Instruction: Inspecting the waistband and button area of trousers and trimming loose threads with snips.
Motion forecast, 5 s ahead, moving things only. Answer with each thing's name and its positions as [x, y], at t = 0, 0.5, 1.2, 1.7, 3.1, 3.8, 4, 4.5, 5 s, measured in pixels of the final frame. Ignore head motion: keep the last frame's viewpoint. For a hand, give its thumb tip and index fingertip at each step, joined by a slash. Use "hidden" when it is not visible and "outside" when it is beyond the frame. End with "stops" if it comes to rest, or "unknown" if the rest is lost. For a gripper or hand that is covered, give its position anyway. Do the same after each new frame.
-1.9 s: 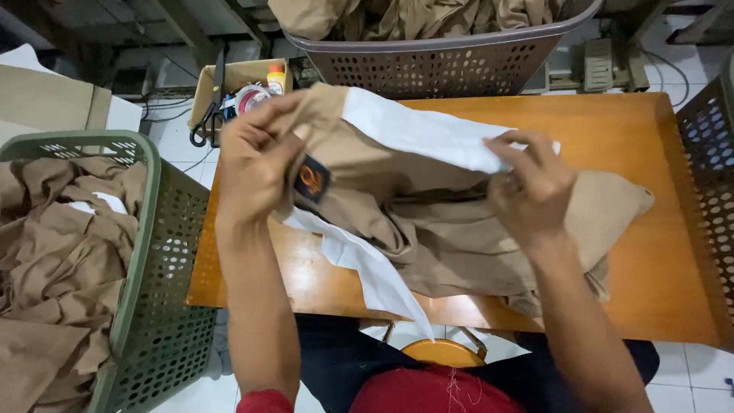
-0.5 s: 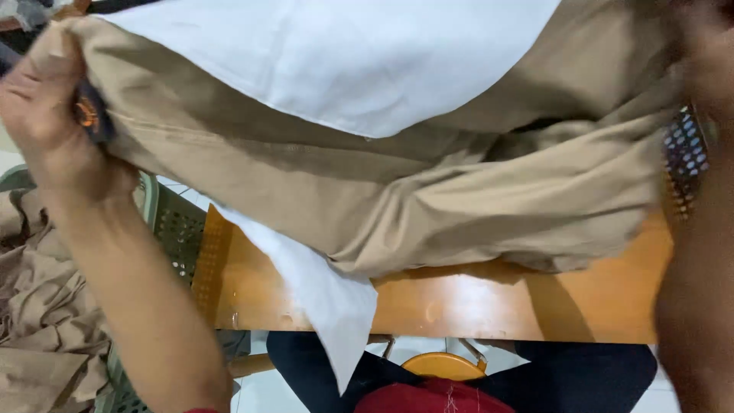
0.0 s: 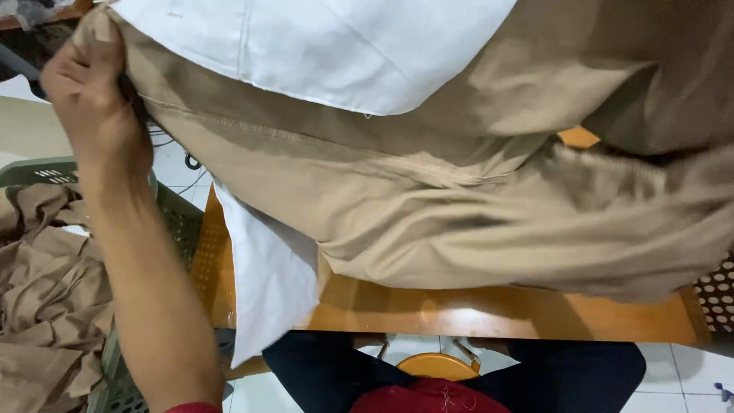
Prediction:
khaki trousers with white pocket linings: [424, 166] [442, 198] [429, 224] [423, 206] [436, 222] [437, 226] [438, 222] [433, 226] [429, 229]
red-handled thread snips: hidden hidden hidden hidden [626, 208] [562, 243] [562, 251] [579, 257] [556, 260]
left hand: [112, 23]/[110, 82] [216, 105]/[193, 129] [228, 122]/[239, 120] [239, 139]/[251, 147] [221, 171]/[228, 163] [334, 210]/[326, 195] [457, 242]/[451, 226] [339, 272]/[336, 271] [510, 261]/[503, 231]

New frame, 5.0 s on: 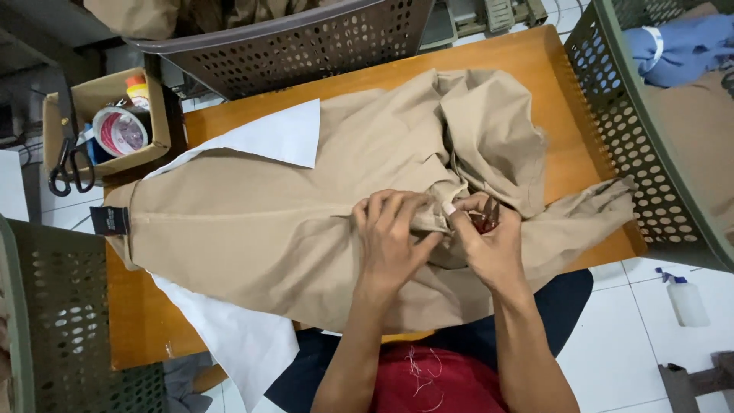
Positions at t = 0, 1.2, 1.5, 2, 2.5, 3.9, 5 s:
khaki trousers with white pocket linings: [350, 212] [344, 198] [341, 197] [335, 207] [339, 214] [358, 244] [362, 252]
red-handled thread snips: [487, 218] [496, 258] [491, 245] [493, 232] [569, 232] [425, 247] [449, 236]
left hand: [441, 228]/[428, 198] [416, 234]/[412, 228] [404, 226]/[403, 220] [407, 222]/[408, 215] [429, 251]/[425, 238] [384, 156]/[380, 160] [381, 205]/[387, 191]
right hand: [454, 210]/[451, 212] [442, 240]/[434, 224] [434, 228]/[433, 221] [436, 211]/[440, 219] [512, 200]/[516, 209] [387, 197]/[379, 197] [402, 211]/[404, 207]

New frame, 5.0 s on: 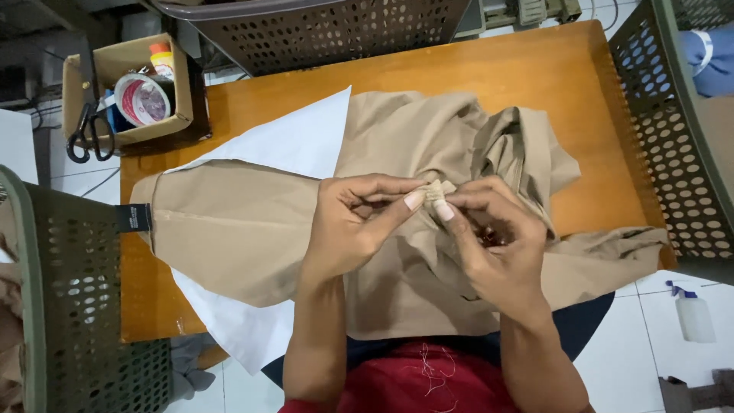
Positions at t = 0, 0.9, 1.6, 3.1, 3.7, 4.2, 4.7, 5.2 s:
khaki trousers with white pocket linings: [396, 247] [390, 219] [399, 214] [394, 202] [389, 196] [388, 215] [385, 221] [390, 243]
red-handled thread snips: [490, 236] [627, 206] [536, 243] [440, 228] [453, 224] [468, 210] [469, 170] [471, 167]
left hand: [422, 199]/[429, 185] [178, 219]/[167, 200] [252, 221]/[261, 242] [346, 230]/[337, 170] [362, 223]/[326, 182] [338, 207]/[332, 160] [293, 211]/[270, 238] [315, 220]/[321, 193]
right hand: [440, 206]/[442, 202] [586, 176]/[590, 183] [489, 191]/[504, 189] [376, 218]/[385, 213] [390, 207]/[403, 206] [401, 193]/[414, 196] [403, 161]/[418, 167] [395, 180]/[396, 162]

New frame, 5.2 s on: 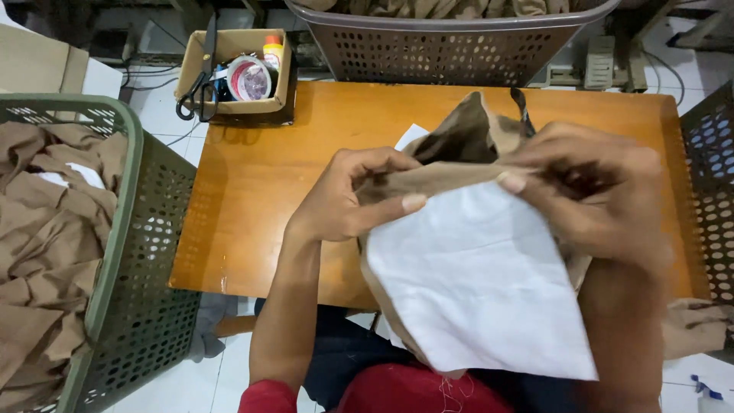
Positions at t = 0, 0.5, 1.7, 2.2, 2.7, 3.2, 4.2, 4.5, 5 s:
khaki trousers with white pocket linings: [482, 235] [506, 228] [483, 223] [480, 221] [479, 212] [486, 186] [487, 211] stops
red-handled thread snips: [579, 181] [666, 134] [626, 132] [638, 135] [588, 202] [548, 241] [481, 306] [501, 285] [502, 265]
left hand: [419, 201]/[424, 181] [401, 193]/[389, 175] [409, 216]/[403, 201] [413, 196]/[403, 190] [430, 227]/[432, 216] [431, 232]/[428, 219] [438, 232]/[427, 216] [438, 233]/[414, 229] [442, 232]/[406, 228]
right hand: [501, 181]/[506, 166] [576, 119]/[580, 121] [557, 131]/[558, 140] [565, 135]/[567, 142] [528, 161]/[548, 136] [452, 243]/[460, 219] [459, 262]/[463, 246] [449, 277]/[493, 232] [488, 279]/[497, 234]

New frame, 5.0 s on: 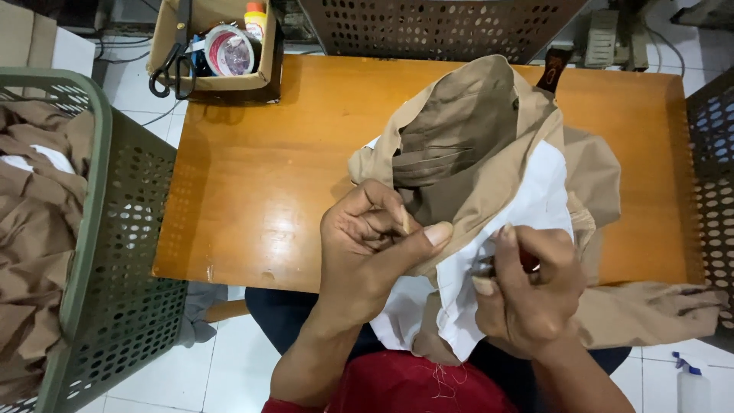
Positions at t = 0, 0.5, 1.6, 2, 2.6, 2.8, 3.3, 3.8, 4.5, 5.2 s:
khaki trousers with white pocket linings: [493, 206] [492, 210] [488, 211] [492, 203] [488, 216] [493, 206] [482, 251] [473, 228] [499, 231] [499, 231]
red-handled thread snips: [505, 265] [499, 267] [515, 281] [479, 293] [483, 391] [504, 297] [448, 192] [496, 173] [598, 112] [596, 119]
left hand: [441, 231]/[402, 227] [451, 246]/[418, 235] [452, 250]/[426, 227] [445, 234]/[420, 212] [428, 150]/[399, 136] [445, 138]/[419, 130] [399, 215]/[384, 170] [380, 216]/[379, 207] [404, 212]/[399, 201] [420, 229]/[423, 228]
right hand: [489, 280]/[501, 232] [481, 259]/[479, 258] [483, 267]/[481, 269] [462, 264]/[456, 251] outside/[450, 399] [433, 272]/[491, 289] [430, 197]/[405, 164] [454, 183]/[438, 167] [557, 143]/[526, 145] [513, 128]/[547, 161]

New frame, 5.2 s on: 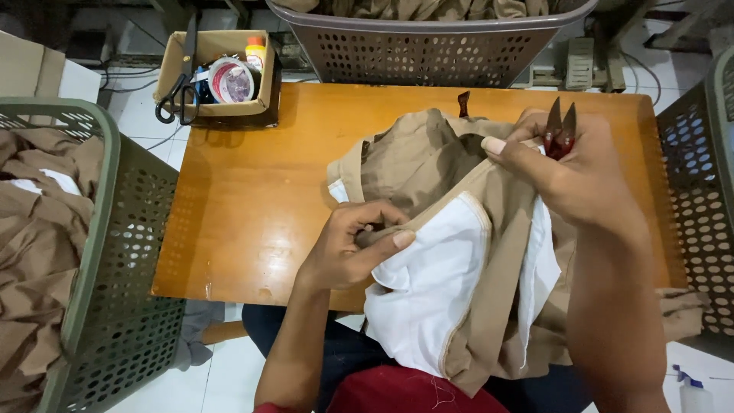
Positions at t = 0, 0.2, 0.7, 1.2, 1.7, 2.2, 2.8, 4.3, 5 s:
khaki trousers with white pocket linings: [482, 235] [481, 234] [462, 229] [450, 235] [448, 235] [440, 235] [445, 250] [454, 244] [452, 240]
red-handled thread snips: [560, 133] [568, 144] [539, 247] [529, 240] [500, 238] [479, 237] [467, 240] [516, 246] [498, 238]
left hand: [409, 235]/[412, 235] [401, 226]/[406, 235] [418, 240]/[415, 254] [427, 250]/[424, 249] [433, 252]/[430, 255] [432, 252]/[428, 249] [422, 239]/[418, 240] [408, 237]/[404, 241] [398, 253]/[401, 242]
right hand: [490, 143]/[520, 171] [496, 153]/[513, 173] [463, 261]/[453, 239] [456, 256]/[446, 236] [452, 265]/[441, 257] [443, 263]/[435, 254] [450, 248]/[442, 240] [446, 236]/[445, 223] [453, 220]/[457, 220]

